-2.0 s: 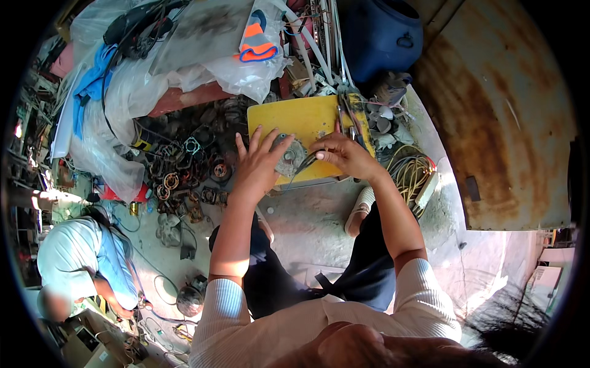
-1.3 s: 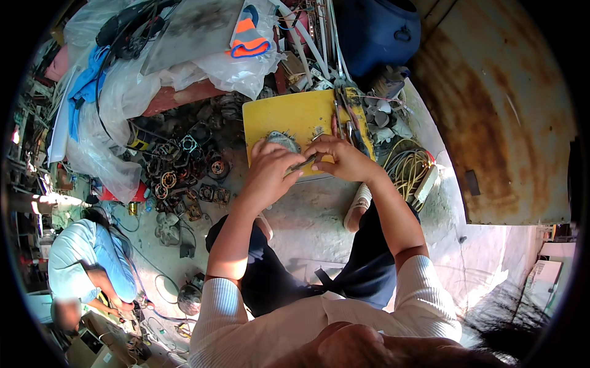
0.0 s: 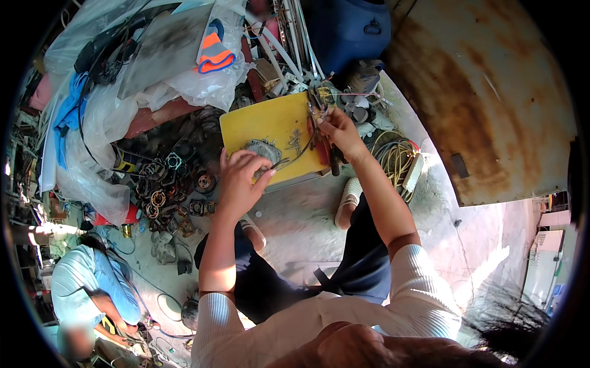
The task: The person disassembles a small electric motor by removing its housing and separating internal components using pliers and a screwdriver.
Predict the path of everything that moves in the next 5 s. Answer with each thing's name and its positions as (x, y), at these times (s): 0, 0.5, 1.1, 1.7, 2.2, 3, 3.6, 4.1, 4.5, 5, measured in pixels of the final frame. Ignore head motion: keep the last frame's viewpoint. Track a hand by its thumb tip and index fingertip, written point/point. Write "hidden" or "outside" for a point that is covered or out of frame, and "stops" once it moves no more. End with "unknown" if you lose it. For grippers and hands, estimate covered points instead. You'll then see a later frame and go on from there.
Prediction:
small grey electric motor: (263, 155) (270, 156) (270, 157) (274, 155) (282, 151) (273, 153) stops
black motor cable: (302, 152) (317, 185) stops
thin wire tie: (322, 114) (347, 94) (368, 95) hidden hidden hidden hidden hidden hidden hidden
left hand: (272, 174)/(266, 169) (283, 176)/(277, 172) (284, 179)/(277, 173) (290, 179)/(283, 175) (297, 177)/(292, 173) (292, 180)/(286, 176) stops
right hand: (318, 120)/(319, 117) (344, 93)/(341, 97) (374, 91)/(366, 94) (328, 208)/(329, 208) (320, 192)/(321, 193) (321, 181)/(328, 184) (317, 184)/(320, 185) (303, 170)/(304, 166) (311, 147)/(309, 139) (323, 135)/(321, 122)

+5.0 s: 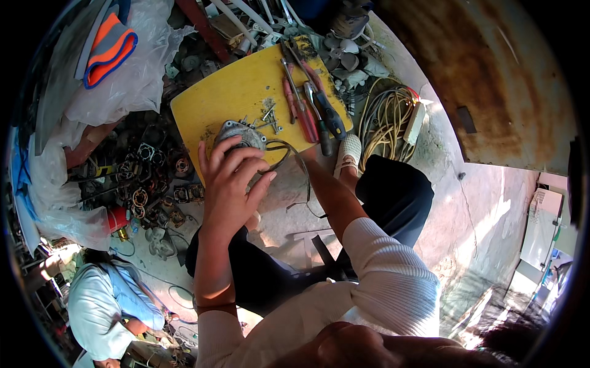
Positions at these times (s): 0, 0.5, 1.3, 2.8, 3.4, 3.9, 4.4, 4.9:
right hand: (306, 98)/(301, 81) (314, 89)/(310, 67) (306, 89)/(301, 68) (324, 94)/(315, 71) (303, 96)/(297, 81) (282, 138)/(284, 125) (295, 150)/(295, 138) (298, 154)/(296, 141)

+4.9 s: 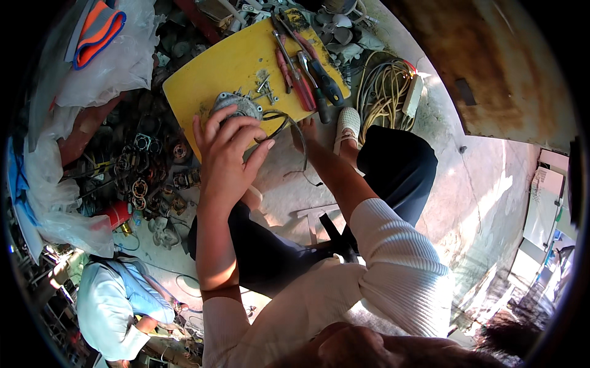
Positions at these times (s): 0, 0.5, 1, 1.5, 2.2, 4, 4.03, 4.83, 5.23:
red-handled pliers: (301, 41) (301, 41) (301, 41) (301, 41) (301, 41) (302, 3) outside (345, 12) (358, 19)
black-handled screwdriver: (321, 76) (321, 76) (313, 67) (287, 79) (265, 107) stops
black-handled ratchet wrench: (315, 89) (315, 89) (315, 89) (315, 89) (315, 90) (286, 89) stops
left hand: (268, 144)/(259, 141) (264, 145)/(254, 140) (228, 124)/(218, 114) (215, 121)/(204, 112) (219, 124)/(207, 112) (221, 124)/(204, 109) (224, 126)/(205, 109) (231, 125)/(210, 107) (227, 121)/(222, 107)
right hand: (296, 131)/(293, 118) (323, 163)/(325, 160) (313, 86)/(328, 60) (292, 90)/(303, 79) (305, 83)/(322, 84) (320, 19)/(328, 13) (325, 16)/(330, 8) (338, 17)/(309, 12) (357, 23)/(337, 12)

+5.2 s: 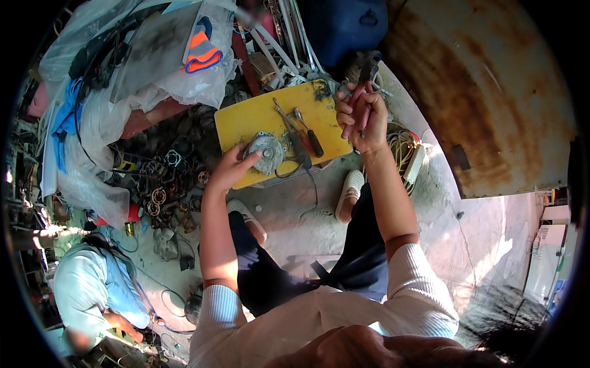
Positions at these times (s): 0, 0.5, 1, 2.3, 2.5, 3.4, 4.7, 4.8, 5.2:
small grey electric motor: (265, 153) (266, 151) (269, 156) (286, 165) (287, 165) (284, 173) (232, 143) stops
red-handled pliers: (360, 92) (319, 146) (301, 192) (308, 187) (308, 187) (302, 193) (294, 229) (296, 223) (329, 110)
left hand: (260, 152)/(258, 142) (262, 151)/(261, 143) (262, 158)/(259, 147) (280, 175)/(268, 156) (280, 177)/(268, 155) (279, 186)/(268, 162) (220, 150)/(225, 146) stops
right hand: (361, 95)/(350, 86) (316, 158)/(304, 153) (297, 213)/(291, 203) (294, 210)/(293, 192) (294, 205)/(293, 191) (291, 200)/(286, 200) (298, 243)/(292, 237) (303, 232)/(295, 226) (327, 123)/(333, 119)

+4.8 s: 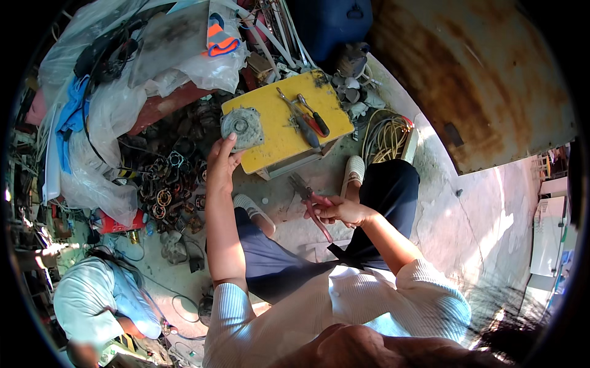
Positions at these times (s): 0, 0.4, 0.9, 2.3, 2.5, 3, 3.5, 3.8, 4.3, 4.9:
small grey electric motor: (242, 128) (242, 127) (254, 123) (266, 113) (269, 113) (268, 122) (270, 122) stops
red-handled pliers: (310, 200) (329, 94) (318, 91) stops
left hand: (232, 135)/(235, 133) (230, 134)/(235, 133) (232, 129)/(252, 129) (253, 117)/(245, 110) (256, 122)/(246, 112) (267, 135)/(257, 113) (272, 143)/(257, 115) (275, 143)/(255, 116) (275, 145)/(254, 119) (266, 144)/(253, 118)
right hand: (316, 209)/(308, 206) (328, 106)/(332, 103) (320, 101)/(326, 94) (274, 131)/(278, 99) (277, 126)/(275, 101) (280, 133)/(272, 109) (281, 139)/(272, 107) (283, 138)/(272, 106) (284, 140)/(271, 108) (285, 147)/(273, 106)

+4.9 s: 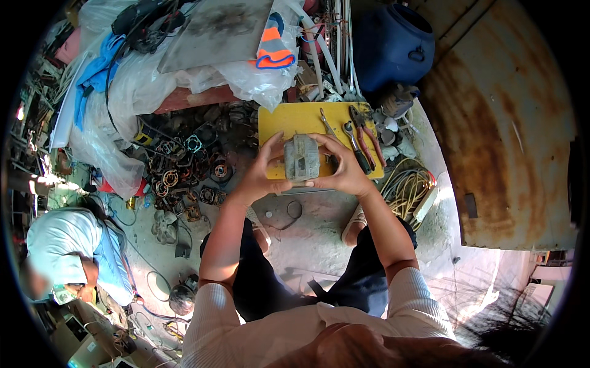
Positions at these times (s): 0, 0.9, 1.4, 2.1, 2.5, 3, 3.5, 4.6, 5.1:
small grey electric motor: (301, 158) (301, 159) (302, 158) (304, 155) (304, 158) (299, 149) (285, 140) (289, 132) (279, 127)
red-handled pliers: (362, 131) (362, 131) (362, 131) (362, 131) (362, 131) (362, 131) (362, 131) (335, 154) (302, 158)
left hand: (290, 177)/(285, 141) (299, 185)/(288, 141) (302, 183)/(289, 140) (306, 179)/(289, 140) (302, 184)/(291, 141) (298, 168)/(286, 137) (282, 146)/(282, 137) (290, 133)/(289, 129) (283, 128)/(279, 125)
right hand: (309, 185)/(309, 137) (307, 185)/(307, 137) (308, 182)/(309, 137) (310, 176)/(311, 136) (312, 182)/(310, 138) (332, 136)/(331, 119) (363, 142)/(377, 140) (310, 180)/(325, 147) (300, 174)/(313, 147)

